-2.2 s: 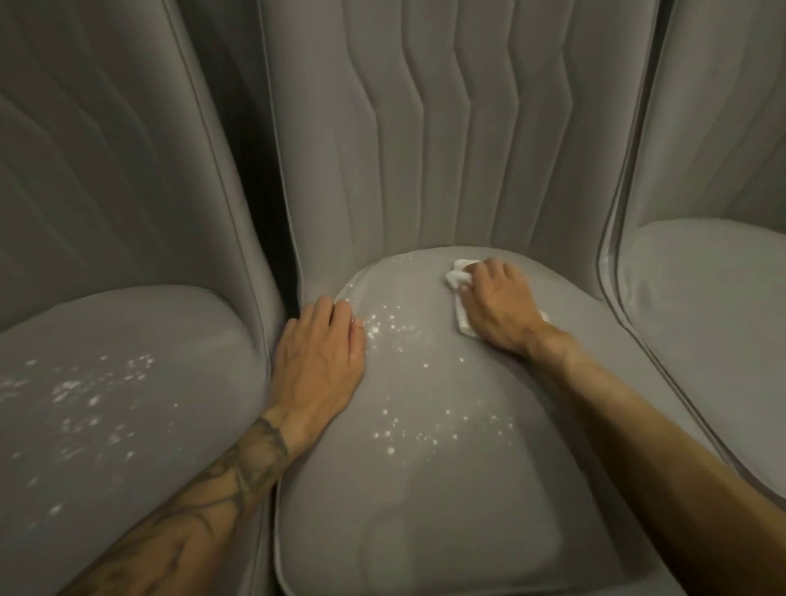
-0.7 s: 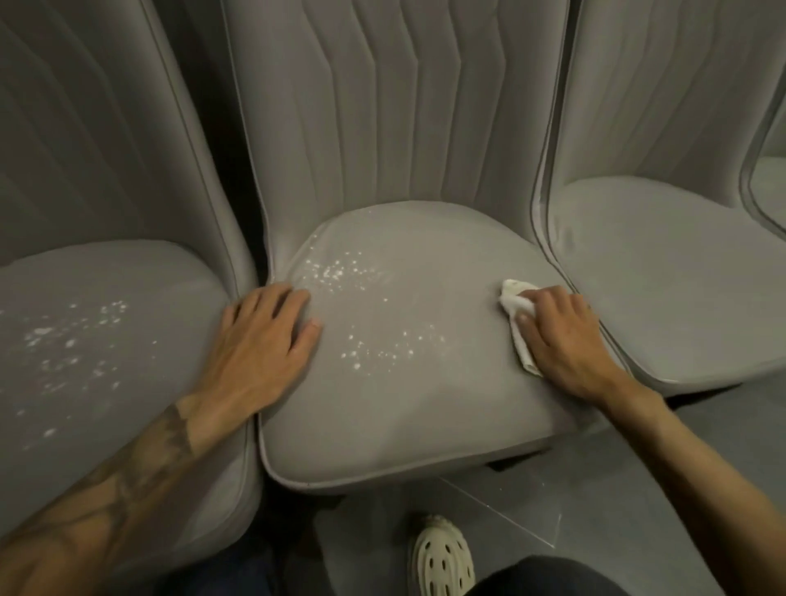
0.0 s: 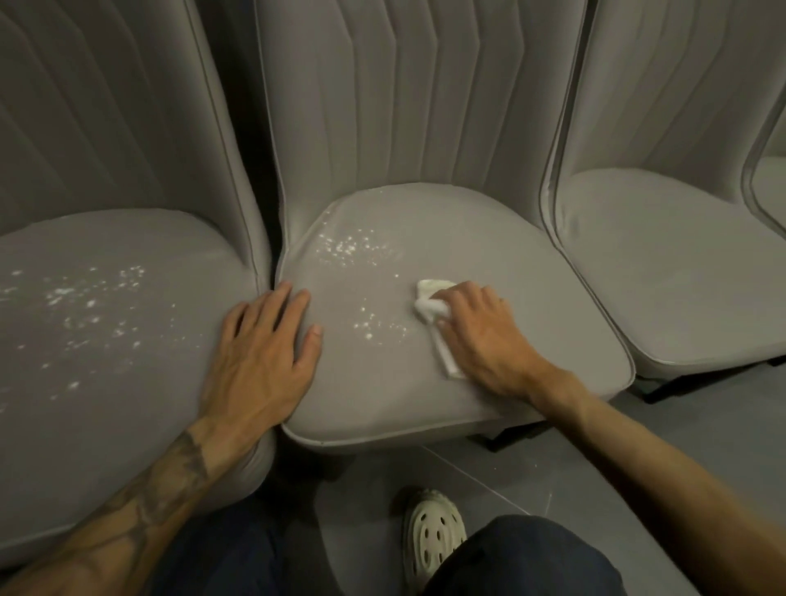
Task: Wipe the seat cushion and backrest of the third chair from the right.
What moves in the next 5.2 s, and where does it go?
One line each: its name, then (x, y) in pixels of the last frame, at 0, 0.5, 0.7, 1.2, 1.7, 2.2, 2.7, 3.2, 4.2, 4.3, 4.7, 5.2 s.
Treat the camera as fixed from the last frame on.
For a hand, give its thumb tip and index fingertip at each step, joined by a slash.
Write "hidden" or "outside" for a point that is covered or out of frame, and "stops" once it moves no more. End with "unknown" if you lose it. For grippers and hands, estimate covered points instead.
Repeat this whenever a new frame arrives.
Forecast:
white cleaning cloth: (438, 320) (436, 307) (387, 333) (354, 301) (330, 286) (343, 239) (321, 241) (302, 289) (316, 345) (306, 347) (349, 220) (347, 213)
left hand: (310, 330)/(296, 297) (308, 330)/(297, 296) (306, 328)/(295, 297) (303, 329)/(296, 296) (300, 332)/(295, 296) (302, 330)/(298, 296) (298, 329)/(292, 296) (285, 329)/(282, 311) (267, 343)/(266, 325) (265, 345)/(265, 326) (266, 343)/(268, 323) (269, 341)/(268, 320)
right hand: (441, 319)/(437, 302) (434, 304)/(442, 292) (385, 330)/(383, 316) (351, 299)/(351, 286) (328, 284)/(330, 276) (340, 231)/(345, 222) (316, 233)/(321, 218) (305, 291)/(300, 282) (323, 350)/(313, 330) (308, 353)/(299, 332) (354, 220)/(360, 205) (350, 209)/(352, 194)

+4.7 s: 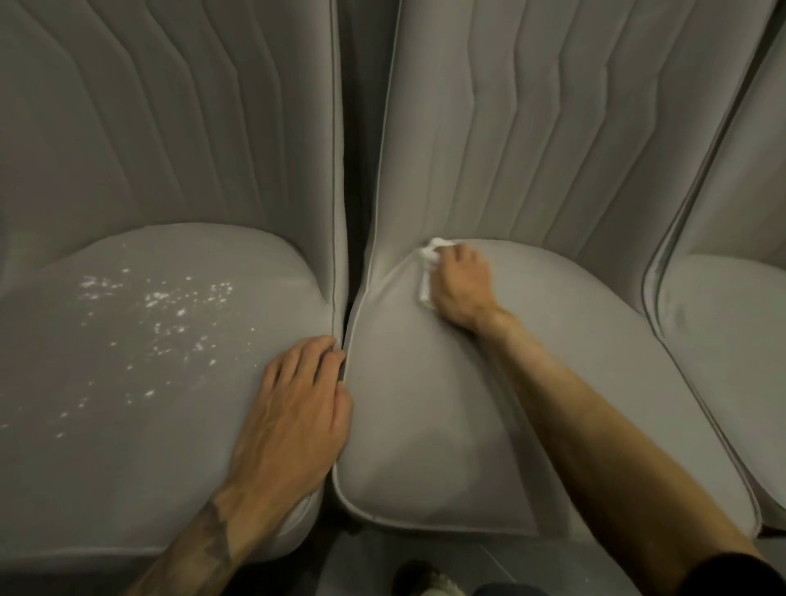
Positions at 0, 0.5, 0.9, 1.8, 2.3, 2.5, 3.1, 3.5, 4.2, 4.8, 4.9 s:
white cleaning cloth: (431, 268) (428, 260) (480, 253) (427, 261) (483, 247) (496, 222) (624, 41) outside outside outside outside
left hand: (334, 386)/(336, 362) (336, 385)/(338, 360) (337, 386)/(338, 362) (340, 384)/(340, 360) (388, 266)/(389, 237) (426, 153)/(424, 118) outside outside outside stops
right hand: (437, 269)/(445, 254) (433, 256)/(437, 241) (487, 248)/(491, 232) (437, 254)/(439, 238) (501, 237)/(503, 227) (515, 206)/(502, 202) (621, 53)/(639, 17) outside outside outside outside

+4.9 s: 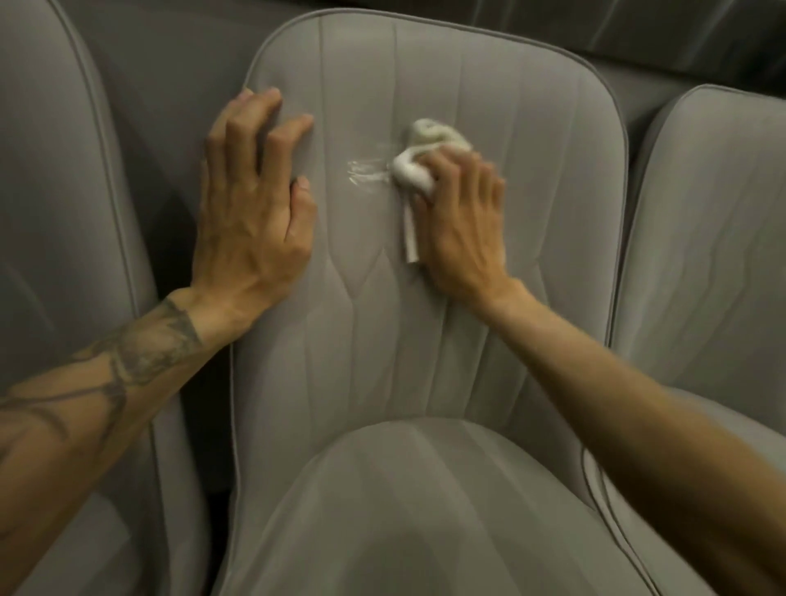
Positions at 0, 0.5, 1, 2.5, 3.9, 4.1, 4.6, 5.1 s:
white cleaning cloth: (420, 173) (502, 107) (526, 157) (374, 204) (334, 184) (380, 128) (446, 159) (401, 148)
left hand: (293, 179)/(290, 119) (291, 178)/(287, 117) (288, 176)/(284, 118) (291, 182)/(287, 122) (275, 182)/(286, 130) (274, 180)/(288, 128) (272, 180)/(285, 126) (277, 186)/(287, 130)
right hand: (421, 189)/(425, 159) (490, 120)/(508, 94) (516, 170)/(539, 145) (374, 228)/(379, 196) (328, 205)/(340, 170) (381, 146)/(385, 115) (439, 177)/(448, 148) (391, 163)/(407, 136)

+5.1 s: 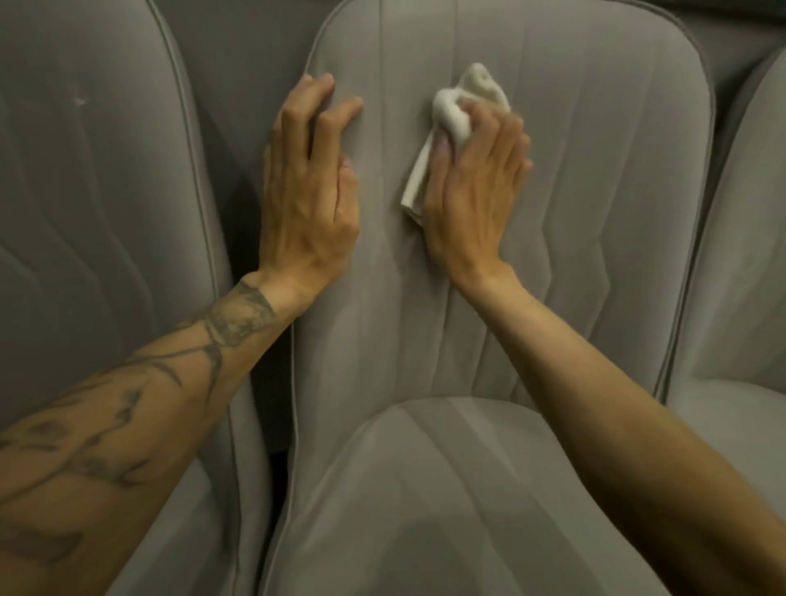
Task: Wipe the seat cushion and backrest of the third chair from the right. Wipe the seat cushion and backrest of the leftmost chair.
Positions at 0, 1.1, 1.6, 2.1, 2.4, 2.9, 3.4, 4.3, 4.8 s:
white cleaning cloth: (457, 120) (333, 204) (108, 581) outside outside outside outside outside outside
left hand: (336, 161)/(347, 106) (292, 318)/(291, 260) outside outside outside outside outside outside outside
right hand: (447, 136)/(464, 108) (335, 226)/(340, 198) (102, 594)/(107, 563) outside outside outside outside outside outside

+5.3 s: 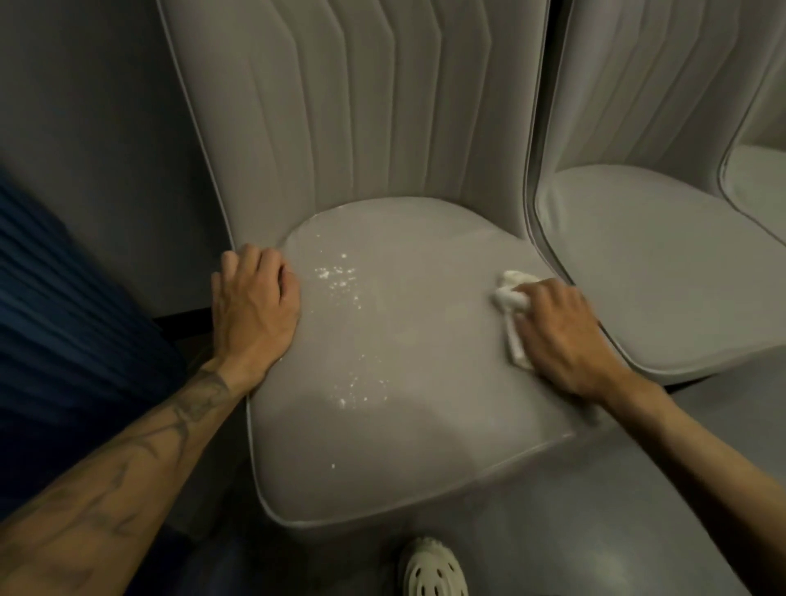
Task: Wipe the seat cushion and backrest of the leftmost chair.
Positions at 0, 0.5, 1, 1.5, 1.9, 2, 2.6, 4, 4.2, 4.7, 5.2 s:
white cleaning cloth: (515, 307) (507, 351) (395, 366) (303, 434) (330, 368) (347, 327) (287, 358) (305, 255) (272, 278) (292, 250) (329, 222)
left hand: (281, 270)/(277, 290) (280, 269)/(276, 291) (280, 267)/(278, 285) (268, 289)/(272, 295) (239, 325)/(238, 314) (233, 332)/(239, 325) (229, 332)/(241, 337) (229, 317)/(238, 311) (230, 315)/(237, 308) (233, 318)/(242, 311) (235, 317)/(243, 310)
right hand: (522, 310)/(519, 297) (510, 357)/(508, 337) (400, 384)/(388, 354) (310, 441)/(305, 415) (337, 380)/(325, 356) (351, 333)/(353, 314) (294, 372)/(288, 350) (305, 264)/(317, 240) (268, 284)/(278, 269) (293, 253)/(294, 234) (333, 222)/(337, 205)

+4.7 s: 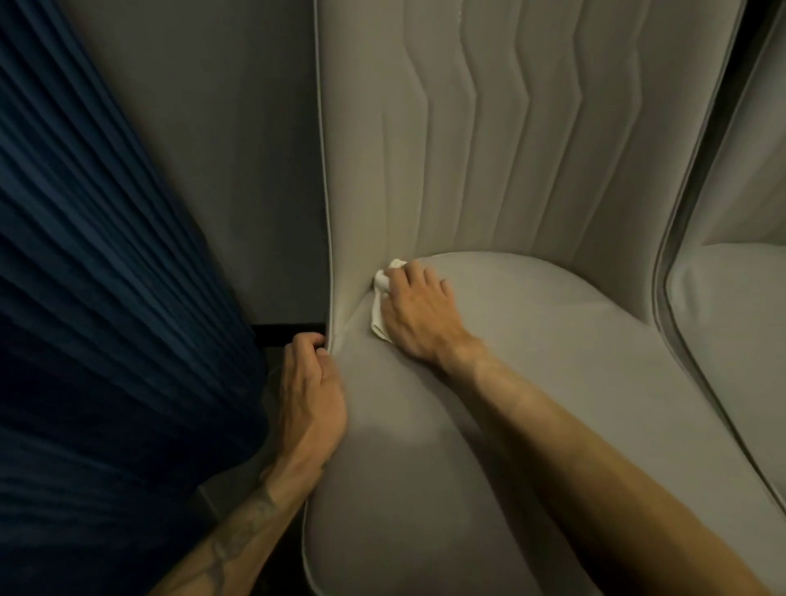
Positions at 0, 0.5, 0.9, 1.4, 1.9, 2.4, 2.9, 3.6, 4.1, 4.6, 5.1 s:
white cleaning cloth: (384, 292) (425, 269) (510, 266) (502, 266) (525, 272) (504, 265) (598, 40) outside outside outside outside
left hand: (318, 351)/(327, 346) (320, 350)/(328, 344) (370, 295)/(330, 265) (385, 294)/(317, 252) (386, 300)/(319, 255) (382, 295)/(324, 261) (367, 34)/outside outside outside stops
right hand: (385, 297)/(389, 277) (429, 271)/(436, 253) (517, 267)/(525, 251) (506, 269)/(515, 254) (525, 271)/(543, 262) (505, 266)/(516, 251) (605, 43)/(631, 12) outside outside outside outside

